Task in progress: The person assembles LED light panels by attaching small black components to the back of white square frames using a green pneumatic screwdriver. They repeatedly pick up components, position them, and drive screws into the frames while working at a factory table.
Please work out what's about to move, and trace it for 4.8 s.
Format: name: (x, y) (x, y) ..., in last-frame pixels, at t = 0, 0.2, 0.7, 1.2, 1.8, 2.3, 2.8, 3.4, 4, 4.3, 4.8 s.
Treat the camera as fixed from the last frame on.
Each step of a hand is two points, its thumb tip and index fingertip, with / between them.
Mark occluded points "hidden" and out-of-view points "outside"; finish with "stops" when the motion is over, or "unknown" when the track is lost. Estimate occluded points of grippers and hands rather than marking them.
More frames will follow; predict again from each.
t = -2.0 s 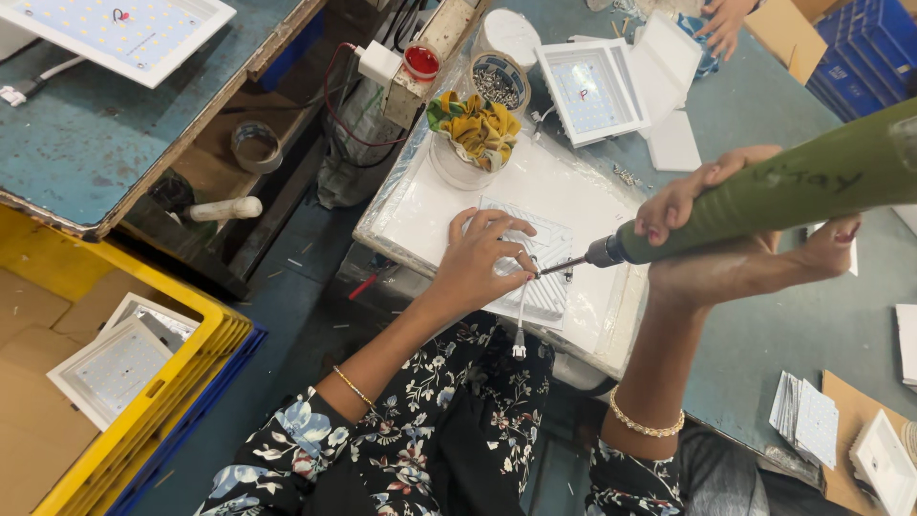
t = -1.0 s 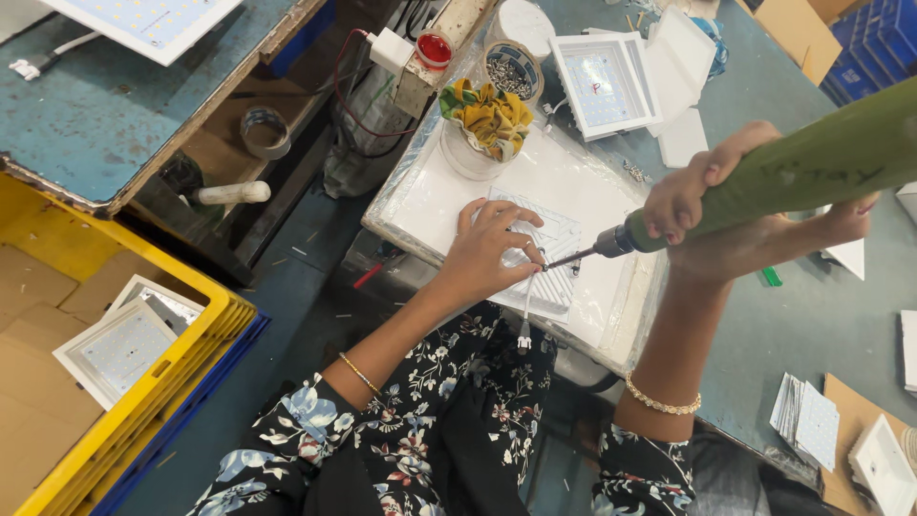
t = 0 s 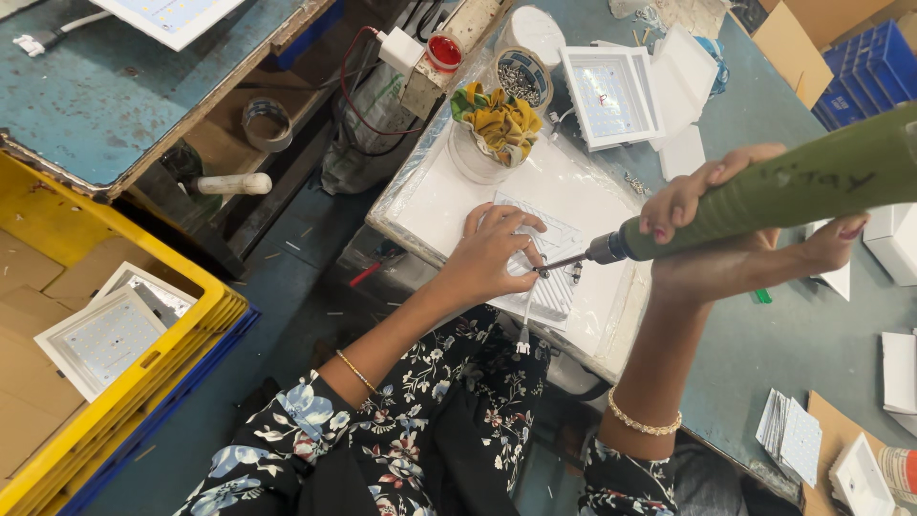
green pneumatic screwdriver: (781, 191) (785, 215) (777, 187) (776, 197) (757, 213) (770, 203) (756, 197) (742, 199) (813, 216) outside hidden
white square LED panel: (536, 258) (536, 258) (535, 259) (533, 261) (534, 262) (531, 260) (529, 259) (528, 261) (534, 264) (549, 274) (621, 297)
left hand: (532, 282)/(532, 272) (532, 282)/(531, 271) (531, 283)/(529, 273) (531, 283)/(527, 274) (532, 277)/(530, 266) (518, 229)/(529, 219) (519, 231)/(528, 223) (518, 231)/(529, 227) (519, 229)/(530, 225) (505, 305)/(546, 288) (557, 273)/(573, 274)
right hand: (865, 252)/(711, 210) (887, 270)/(720, 216) (884, 237)/(715, 200) (894, 244)/(721, 211) (801, 238)/(712, 208) (714, 186)/(718, 192) (711, 185)/(714, 188) (709, 188)/(715, 189) (703, 188)/(706, 191) (826, 144)/(822, 134) (688, 310)/(663, 308)

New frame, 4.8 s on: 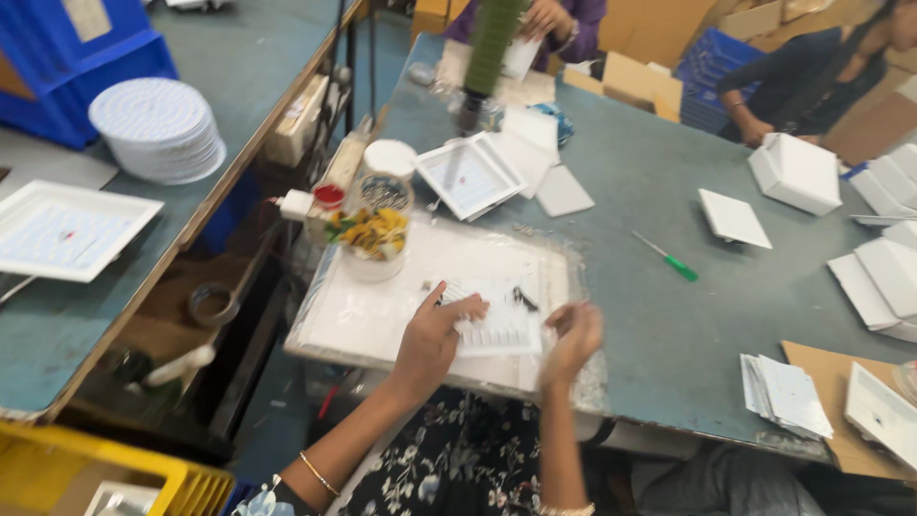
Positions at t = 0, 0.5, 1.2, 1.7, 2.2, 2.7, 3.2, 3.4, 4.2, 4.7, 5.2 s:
green pneumatic screwdriver: (493, 36) (493, 36) (493, 36) (493, 36) (493, 36) (493, 36) (493, 36) (493, 36) (493, 36) (493, 36) outside
white square LED panel: (494, 315) (471, 157) (473, 172) (470, 165) stops
white square LED panel: (64, 229) (64, 229) (64, 229) (64, 229) (56, 223) (427, 305) (502, 341) (498, 338) (472, 333) (467, 331) (462, 327)
small black cable clamp: hidden hidden hidden hidden hidden (457, 303) (534, 342) (518, 336) (470, 325) stops
left hand: (462, 318)/(475, 313) (433, 170)/(443, 164) (485, 195)/(428, 190) (238, 251)/(174, 223) (80, 254)/(56, 238) (368, 285)/(378, 275) (435, 289)/(439, 283) (407, 286)/(420, 281) (472, 305)/(469, 301) (469, 301)/(471, 307) (470, 299)/(464, 298)
right hand: (587, 302)/(570, 309) (568, 312)/(545, 326) (567, 314)/(549, 325) (566, 309)/(551, 318) (559, 308)/(544, 320) (525, 334)/(496, 313) (547, 370)/(537, 350) (520, 370)/(521, 351) (486, 367)/(481, 406) (512, 317)/(494, 333) (470, 17)/(451, 3)

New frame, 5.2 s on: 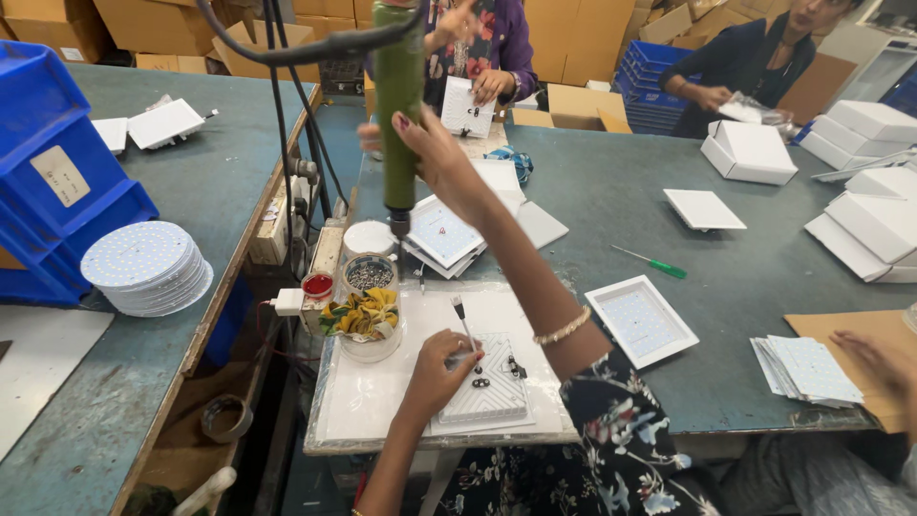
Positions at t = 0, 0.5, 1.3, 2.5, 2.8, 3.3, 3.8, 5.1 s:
green pneumatic screwdriver: (400, 100) (532, 212) (551, 255) (539, 253) (526, 267) (532, 267) (523, 263) (525, 250)
left hand: (480, 355)/(474, 355) (480, 361)/(472, 362) (480, 393)/(478, 381) stops
right hand: (408, 119)/(390, 108) (575, 180)/(512, 203) (562, 271)/(514, 279) (571, 273)/(511, 282) (537, 293)/(498, 288) (549, 282)/(507, 282) (549, 279)/(500, 282) (554, 253)/(499, 264)

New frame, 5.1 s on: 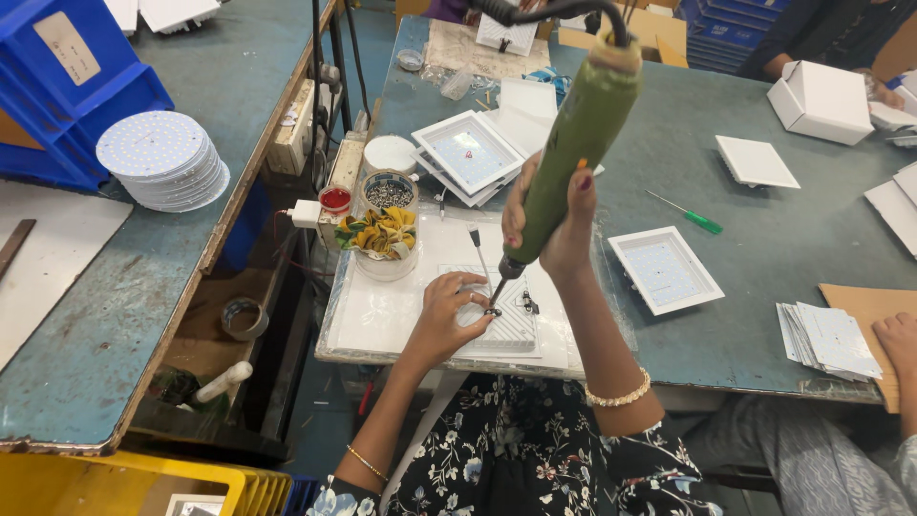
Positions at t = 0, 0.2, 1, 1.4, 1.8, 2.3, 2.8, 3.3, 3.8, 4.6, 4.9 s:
green pneumatic screwdriver: (577, 143) (578, 103) (510, 27) (510, 27) (510, 27) (510, 27) (464, 108) (436, 156) (448, 168) (465, 158) (468, 152)
small black cable clamp: (491, 311) (490, 303) (485, 299) (489, 296) (486, 293) (437, 310) (416, 305) stops
left hand: (488, 322)/(485, 311) (484, 314)/(483, 303) (477, 302)/(476, 290) (483, 303)/(482, 288) (483, 302)/(482, 288) (441, 319)/(431, 312) (425, 315)/(414, 305) stops
right hand: (595, 177)/(529, 187) (591, 130)/(529, 147) (493, 309)/(496, 297) (498, 303)/(497, 298) (495, 301)/(494, 297) (599, 140)/(587, 137) (476, 127)/(426, 156) (552, 162)/(465, 182) (543, 170)/(458, 184) (539, 156)/(459, 196) (531, 155)/(455, 194)

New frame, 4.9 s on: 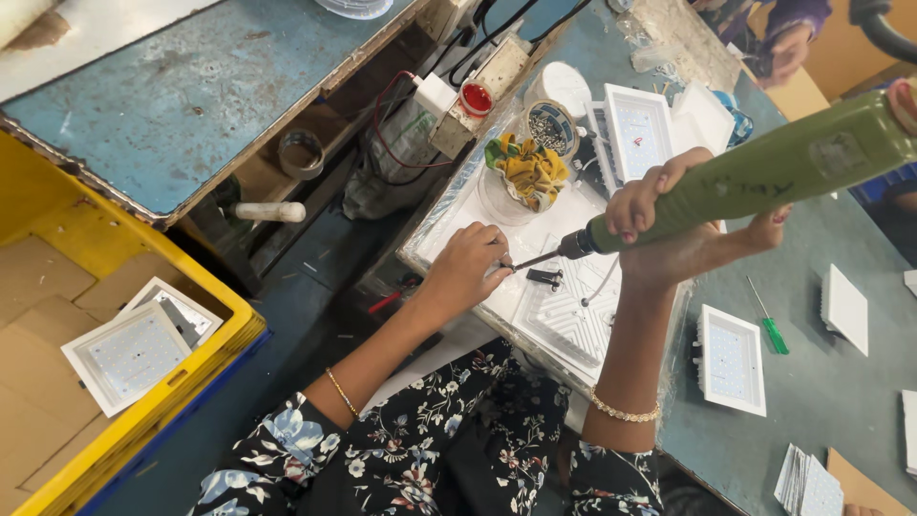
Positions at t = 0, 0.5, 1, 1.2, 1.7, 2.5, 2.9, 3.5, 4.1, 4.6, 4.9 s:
green pneumatic screwdriver: (748, 181) (817, 207) (766, 214) (754, 210) (744, 207) (674, 55) stops
small black cable clamp: (507, 265) (513, 279) (516, 277) (511, 275) (513, 272) (615, 293) (638, 312) (627, 315) (585, 313) (582, 310) (575, 315)
left hand: (509, 275)/(503, 266) (507, 281)/(524, 277) (512, 281)/(512, 274) (511, 280)/(513, 274) (510, 273)/(514, 270) (611, 292)/(604, 286) (622, 305)/(609, 276) (566, 347)/(587, 330) (562, 348)/(581, 336) (572, 316)/(580, 307) (570, 320)/(575, 310)
right hand: (793, 226)/(668, 204) (874, 268)/(729, 228) (819, 270)/(687, 229) (810, 266)/(676, 226) (791, 264)/(661, 226) (662, 283)/(683, 255) (633, 322)/(639, 311) (623, 325)/(631, 316) (589, 324)/(592, 313) (586, 329)/(583, 318) (586, 328)/(583, 321)

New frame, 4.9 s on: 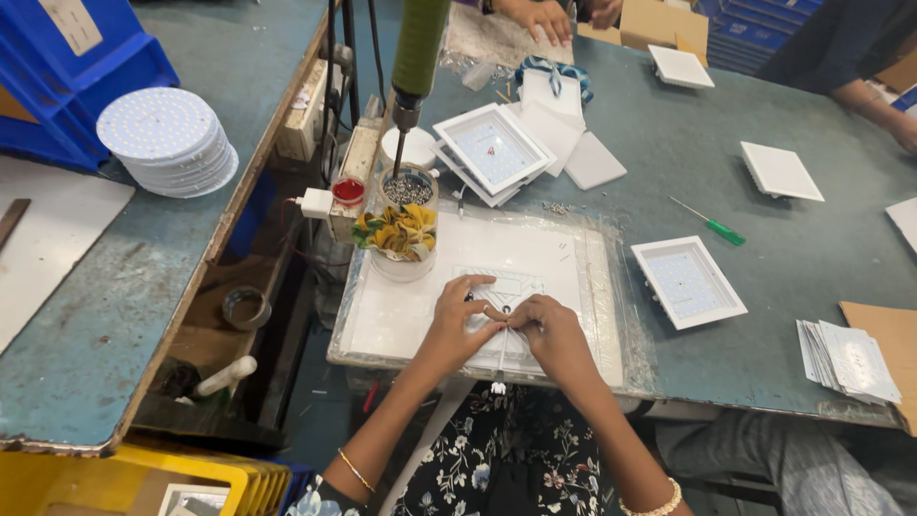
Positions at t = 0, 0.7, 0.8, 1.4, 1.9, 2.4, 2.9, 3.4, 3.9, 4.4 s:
green pneumatic screwdriver: (420, 40) (420, 40) (439, 52) (635, 162) (599, 205) (603, 209) (592, 213) (575, 222) (582, 223) (574, 221)
right hand: (520, 326)/(514, 322) (501, 62)/(496, 32) (511, 31)/(497, 10) (709, 148)/(616, 139) (696, 211)/(611, 195) (708, 219)/(619, 194) (702, 218)/(610, 194) (655, 217)/(599, 200) (605, 202)/(604, 183) (608, 196)/(594, 187)

